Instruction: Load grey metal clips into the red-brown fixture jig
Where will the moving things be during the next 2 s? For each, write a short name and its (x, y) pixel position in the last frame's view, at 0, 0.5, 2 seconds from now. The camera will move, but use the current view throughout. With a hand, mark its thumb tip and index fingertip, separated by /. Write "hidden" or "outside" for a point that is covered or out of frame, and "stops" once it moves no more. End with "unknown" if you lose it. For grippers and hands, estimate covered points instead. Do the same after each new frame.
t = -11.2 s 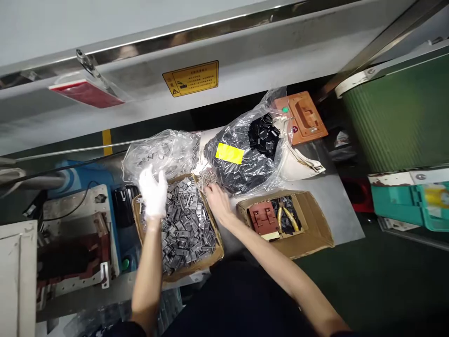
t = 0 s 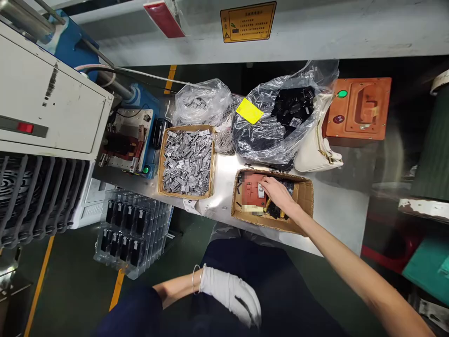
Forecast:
left hand: (251, 329)/(250, 327) (252, 188)/(252, 190) (258, 187)/(254, 185)

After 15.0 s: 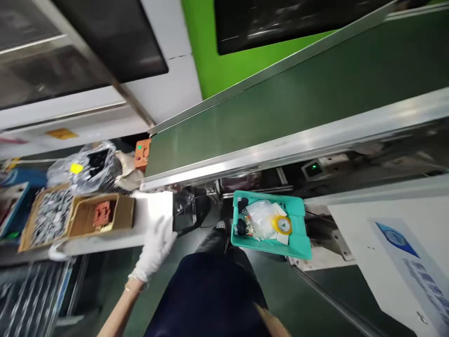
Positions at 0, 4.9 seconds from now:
left hand: (173, 232)/(169, 218) outside

